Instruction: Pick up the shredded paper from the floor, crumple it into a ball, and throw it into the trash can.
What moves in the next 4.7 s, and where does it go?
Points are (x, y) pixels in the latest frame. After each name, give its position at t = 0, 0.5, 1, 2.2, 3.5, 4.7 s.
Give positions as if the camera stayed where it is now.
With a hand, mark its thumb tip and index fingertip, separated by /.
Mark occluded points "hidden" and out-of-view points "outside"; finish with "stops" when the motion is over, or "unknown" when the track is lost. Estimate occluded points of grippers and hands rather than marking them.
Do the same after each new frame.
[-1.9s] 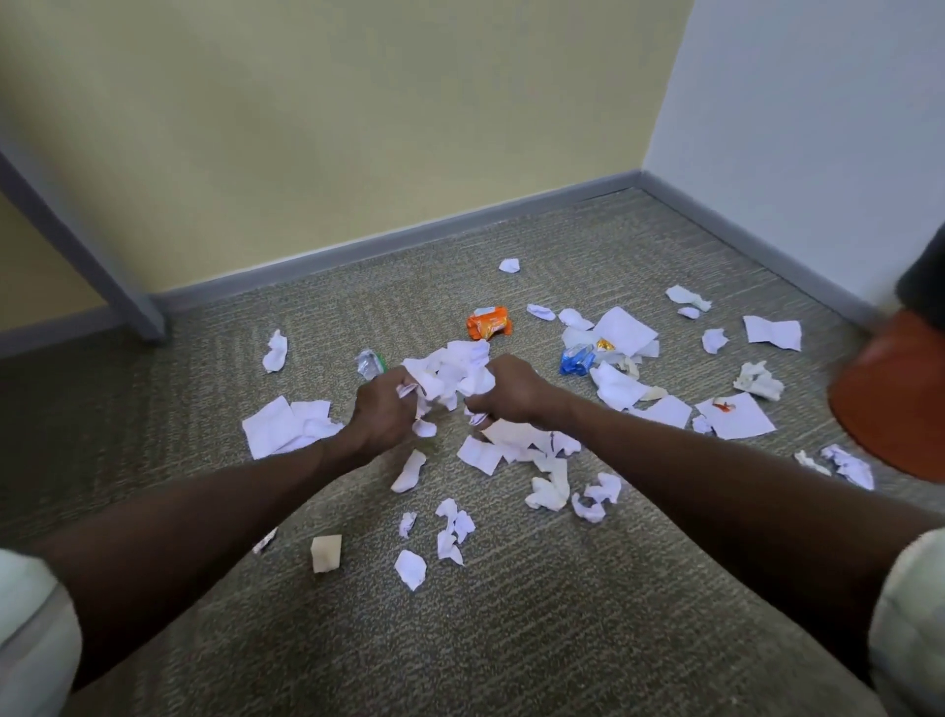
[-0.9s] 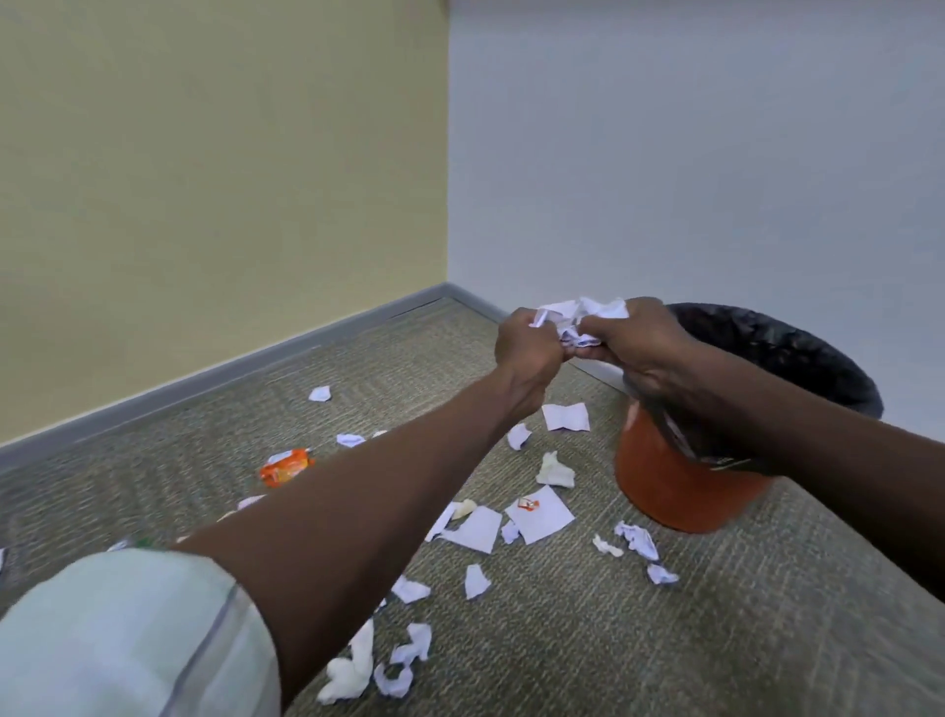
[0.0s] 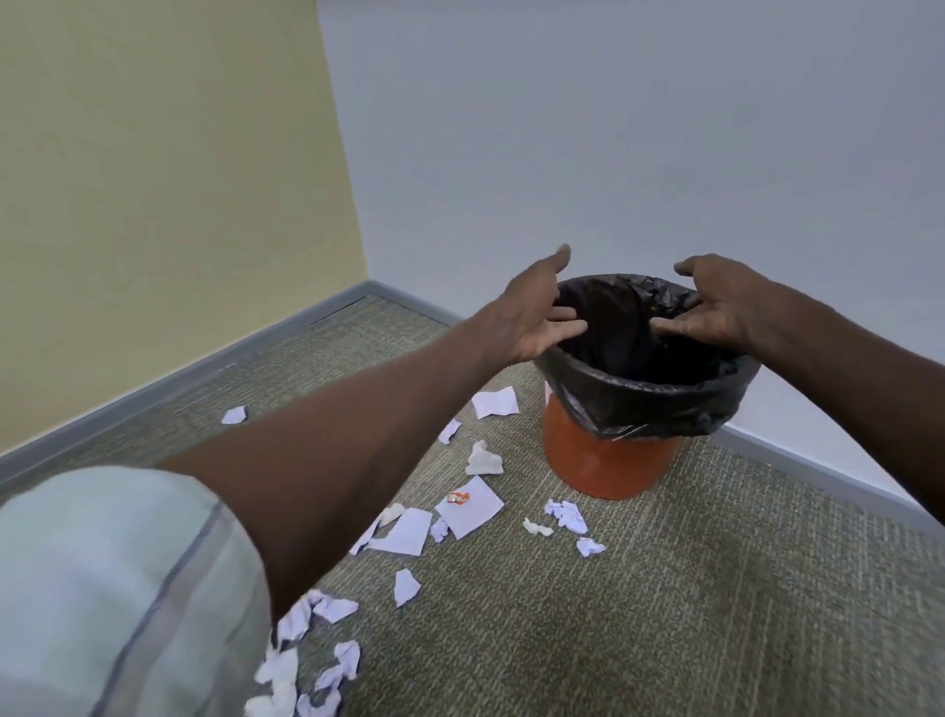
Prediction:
torn white paper piece: (233, 636) (233, 636) (233, 636) (198, 591) (556, 272) hidden
long crumpled white tissue: (276, 680) (276, 680) (276, 680) (271, 592) (601, 288) hidden
left hand: (576, 255)/(564, 289) (297, 395)/(318, 431) (216, 682)/(226, 575) (174, 633)/(183, 618) (542, 300)/(549, 297) (369, 480)/(379, 486)
right hand: (673, 277)/(675, 278) (431, 347)/(440, 344) (277, 571)/(285, 528) (279, 587)/(295, 573) (618, 301)/(609, 287) (435, 350)/(448, 343)

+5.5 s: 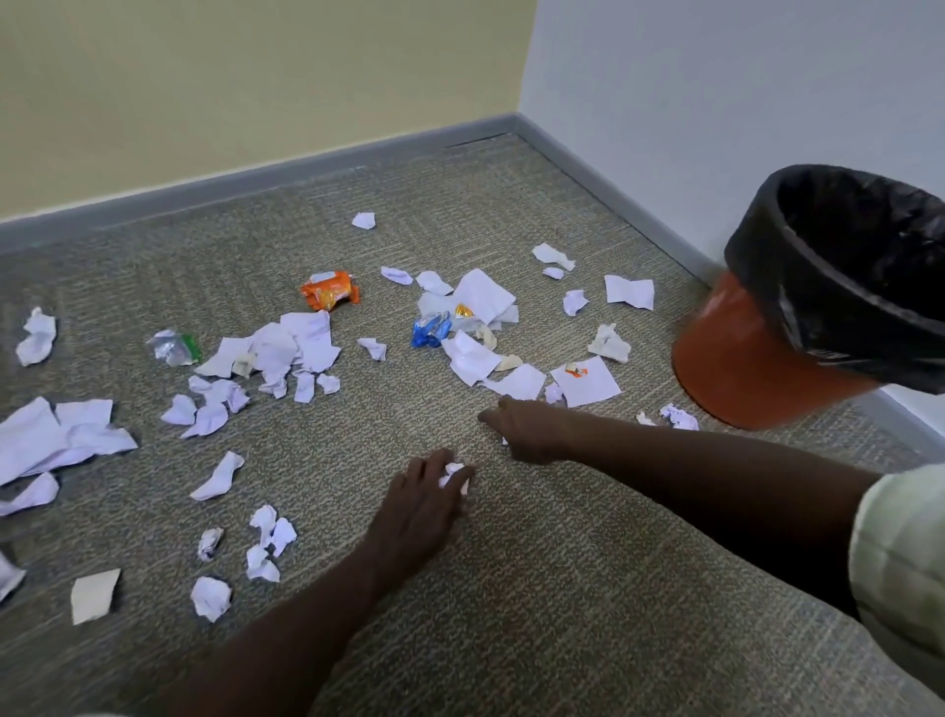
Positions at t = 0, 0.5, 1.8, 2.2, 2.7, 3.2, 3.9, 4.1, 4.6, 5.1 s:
bunch of curled paper scraps: (453, 476) (461, 459) (500, 346) (495, 356) (484, 365) (488, 367) (645, 189) (790, 118) hidden hidden
square white paper sheet: (585, 381) (585, 381) (585, 381) (585, 381) (566, 394) (552, 398) (694, 213) (848, 154) (916, 298) hidden
left hand: (463, 506)/(468, 471) (464, 465)/(453, 469) (513, 363)/(502, 338) (497, 375)/(493, 369) (484, 387)/(480, 382) (489, 386)/(486, 383) (650, 208)/(659, 218) (797, 140)/(793, 162) outside/(933, 172) (781, 192)/(776, 204)
right hand: (514, 434)/(487, 411) (509, 441)/(505, 437) (507, 399)/(534, 363) (525, 394)/(543, 395) (590, 375)/(596, 381) (578, 396)/(586, 410) (710, 232)/(714, 248) (856, 189)/(843, 202) outside outside

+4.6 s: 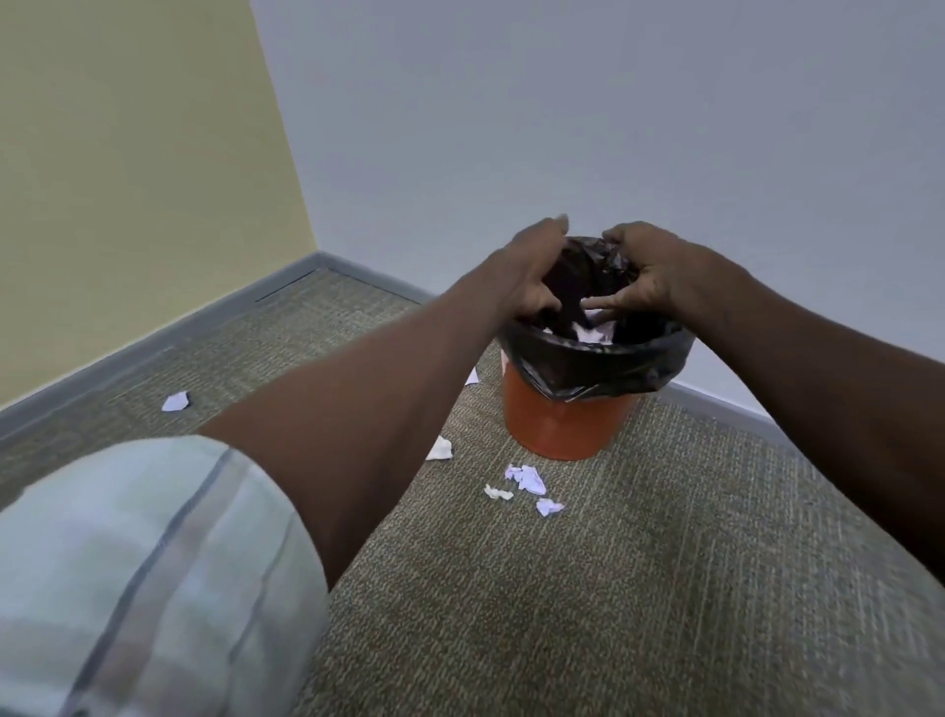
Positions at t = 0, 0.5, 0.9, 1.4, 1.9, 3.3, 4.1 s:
crumpled off-white tissue: (440, 449) (440, 449) (440, 449) (440, 449) (432, 438) (445, 458) (541, 260)
small crumpled white scraps: (526, 479) (526, 479) (526, 479) (526, 479) (515, 477) (509, 476) (577, 276)
left hand: (566, 229)/(557, 246) (458, 294)/(466, 300) (413, 413)/(397, 395) (424, 479)/(444, 430) (440, 461)/(444, 440) (453, 464)/(446, 463) (536, 278)/(542, 277)
right hand: (599, 244)/(586, 259) (572, 231)/(568, 229) (483, 370)/(488, 391) (490, 501)/(543, 453) (495, 482)/(504, 471) (505, 482)/(509, 477) (570, 262)/(568, 264)

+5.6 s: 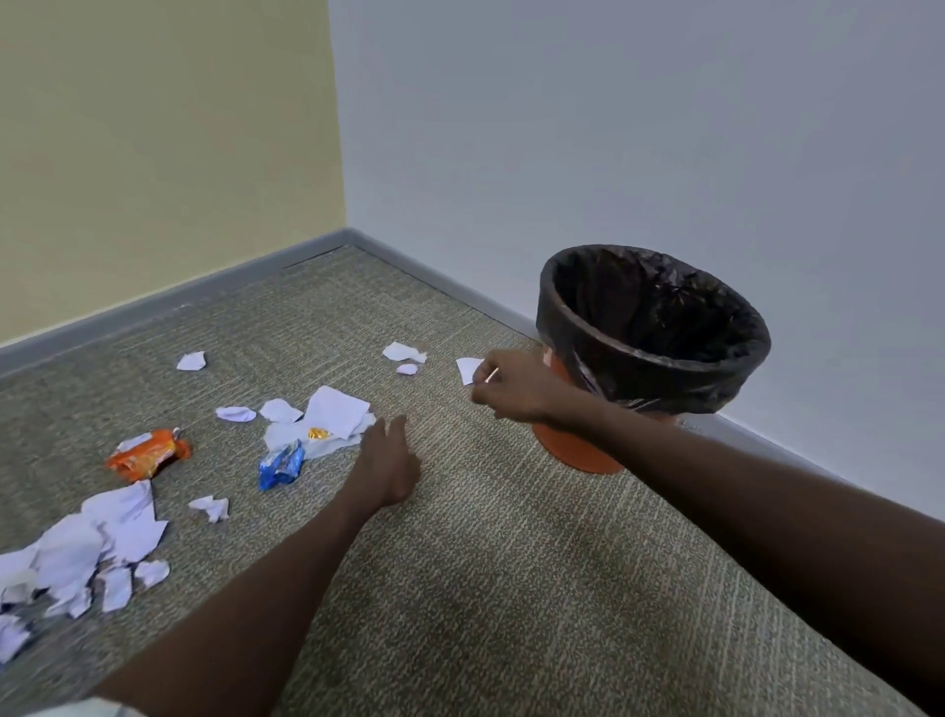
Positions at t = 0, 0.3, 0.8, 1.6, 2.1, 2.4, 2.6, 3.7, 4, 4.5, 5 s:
creased white paper with scraps: (470, 370) (470, 370) (470, 370) (461, 358) (395, 353) (395, 362) (399, 381) (455, 491) (465, 480) (470, 495) (470, 428)
white sheets with blue wrapper: (332, 415) (332, 415) (332, 415) (332, 415) (332, 415) (332, 415) (332, 415) (334, 435) (369, 449) (341, 471) (390, 450)
left hand: (416, 456)/(396, 415) (390, 467)/(375, 425) (394, 467)/(390, 445) (392, 473)/(391, 447) (392, 473)/(391, 449) (392, 472)/(391, 446) (391, 471)/(391, 448) (351, 459)/(361, 447) (369, 450)/(363, 446) (317, 437)/(320, 446) (364, 408)/(353, 424)
right hand: (471, 392)/(475, 392) (465, 434)/(472, 433) (464, 407)/(474, 398) (467, 360)/(471, 353) (389, 376)/(387, 350) (404, 368)/(398, 359) (408, 383)/(402, 381) (455, 493)/(457, 494) (466, 483)/(465, 484) (472, 491)/(470, 490) (475, 441)/(460, 420)

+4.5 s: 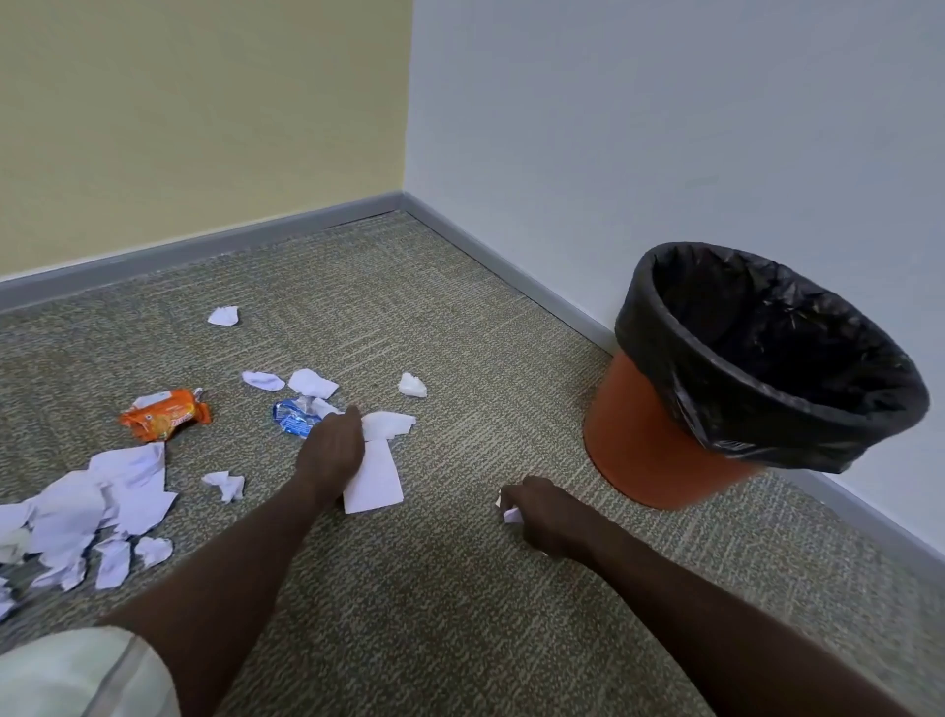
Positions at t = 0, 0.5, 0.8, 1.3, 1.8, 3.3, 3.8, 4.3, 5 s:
creased white paper with scraps: (509, 513) (529, 446) (547, 367) (767, 239) outside hidden hidden hidden hidden
white sheets with blue wrapper: (369, 461) (429, 453) (472, 370) (675, 224) (891, 204) hidden hidden hidden hidden
left hand: (348, 421)/(349, 430) (407, 401)/(391, 415) (426, 312)/(422, 344) (641, 181)/(652, 216) (887, 92)/(862, 199) (381, 148)/(403, 239) outside/(31, 470) outside (1, 565)/outside
right hand: (514, 511)/(510, 508) (532, 459)/(516, 431) (539, 385)/(526, 356) (706, 279)/(684, 259) (943, 223)/(933, 222) (483, 309)/(486, 320) (191, 483)/(213, 489) (30, 690)/(75, 639) (0, 656)/(60, 572)

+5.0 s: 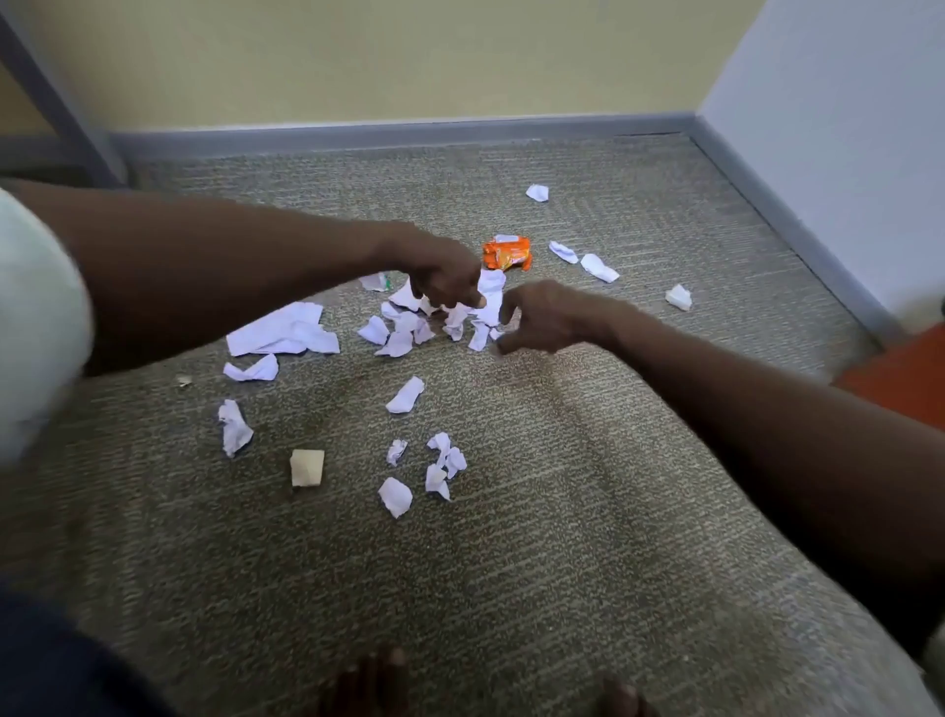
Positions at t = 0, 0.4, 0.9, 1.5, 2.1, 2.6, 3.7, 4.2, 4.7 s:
cluster of small white scraps: (444, 464) (444, 464) (438, 475) (430, 442) (421, 411) (436, 409) (557, 144) hidden hidden
bunch of white and cream scraps: (394, 497) (394, 497) (398, 495) (327, 440) (294, 441) (247, 417) (546, 131) outside hidden
left hand: (483, 303)/(451, 307) (392, 365)/(390, 355) (428, 505)/(421, 450) (329, 439)/(335, 422) (325, 429)/(307, 434) (263, 416)/(255, 431) (556, 118)/(585, 105) outside (929, 123)/(826, 140)
right hand: (494, 348)/(506, 320) (425, 467)/(430, 399) (427, 480)/(431, 460) (430, 395)/(400, 363) (427, 416)/(415, 408) (429, 421)/(423, 410) (551, 127)/(544, 116) outside (898, 159)/(796, 164)

